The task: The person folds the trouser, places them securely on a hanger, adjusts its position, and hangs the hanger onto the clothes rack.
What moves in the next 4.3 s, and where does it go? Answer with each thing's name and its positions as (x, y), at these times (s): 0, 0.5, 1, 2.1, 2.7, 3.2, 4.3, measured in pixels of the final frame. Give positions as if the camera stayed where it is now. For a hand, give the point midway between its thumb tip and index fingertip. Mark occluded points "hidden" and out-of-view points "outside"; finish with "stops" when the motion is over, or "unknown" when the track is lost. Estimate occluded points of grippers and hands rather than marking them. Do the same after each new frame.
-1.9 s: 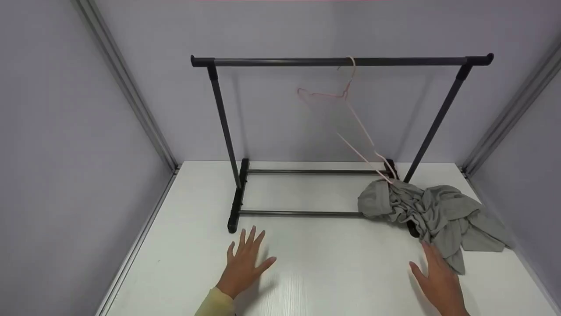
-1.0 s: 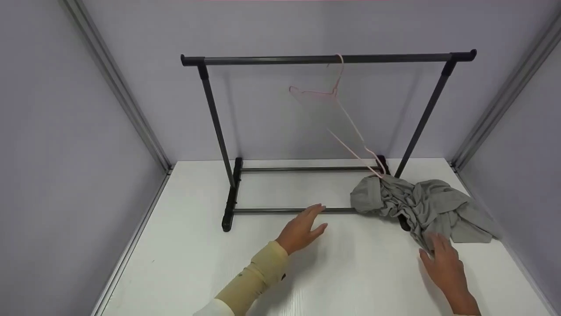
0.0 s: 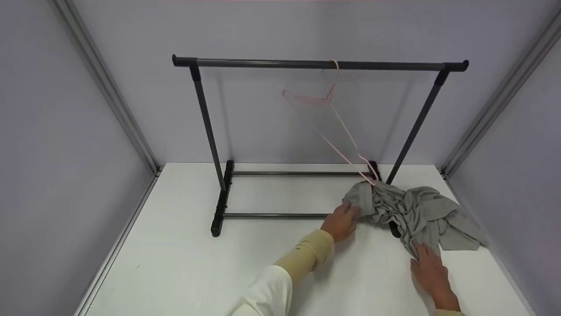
gray drawstring trousers: (410, 212) (413, 212) (412, 212) (398, 223) (394, 234) (379, 246) (353, 264)
left hand: (356, 216) (370, 212) (364, 215) (325, 231) (308, 220) (271, 205) (223, 255)
right hand: (412, 251) (413, 254) (412, 254) (413, 258) (428, 273) (434, 278) (402, 286)

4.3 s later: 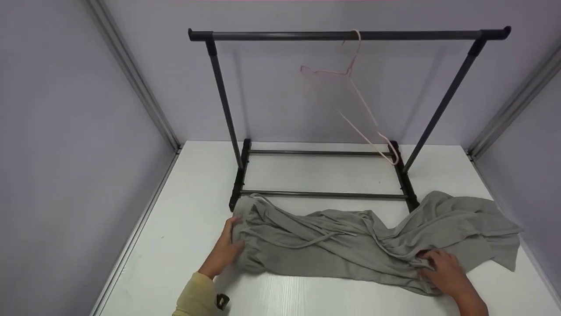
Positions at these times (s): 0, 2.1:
gray drawstring trousers: (368, 243) (340, 245)
left hand: (240, 229) (208, 197)
right hand: (418, 266) (460, 236)

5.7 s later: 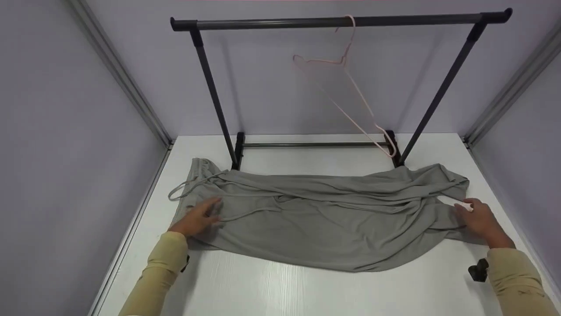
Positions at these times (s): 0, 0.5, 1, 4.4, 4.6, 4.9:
gray drawstring trousers: (324, 218) (323, 218) (322, 222) (314, 225) stops
left hand: (217, 206) (213, 230) (196, 240) (187, 242) (189, 243) unknown
right hand: (459, 203) (454, 222) unknown

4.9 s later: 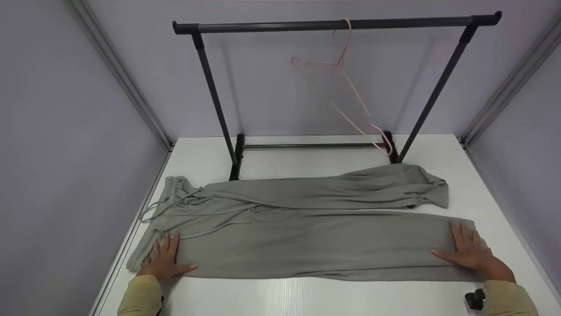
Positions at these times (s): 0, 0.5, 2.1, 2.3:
right hand: (444, 237) (449, 205) unknown

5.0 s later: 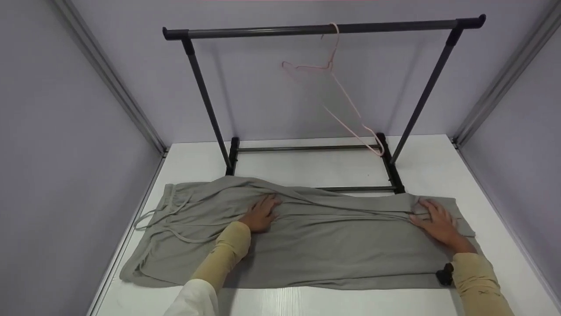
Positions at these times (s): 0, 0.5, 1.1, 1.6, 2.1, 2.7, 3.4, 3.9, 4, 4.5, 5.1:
left hand: (278, 207) (281, 211) (280, 217) stops
right hand: (416, 209) (415, 212) (417, 216) (418, 217) (429, 215) (391, 217) (389, 215) (400, 187) (401, 185) (407, 188) (428, 198)

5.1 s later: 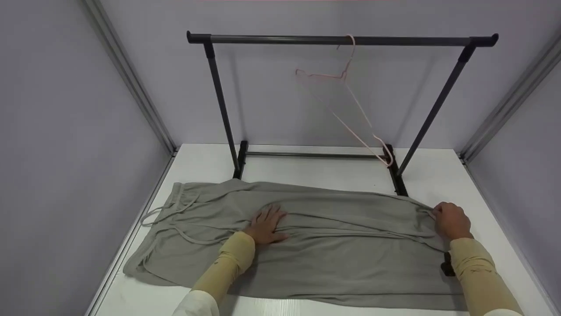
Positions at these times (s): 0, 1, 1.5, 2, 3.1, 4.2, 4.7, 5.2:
left hand: (285, 223) (285, 223) (285, 223) (283, 220) (207, 191) (197, 194) stops

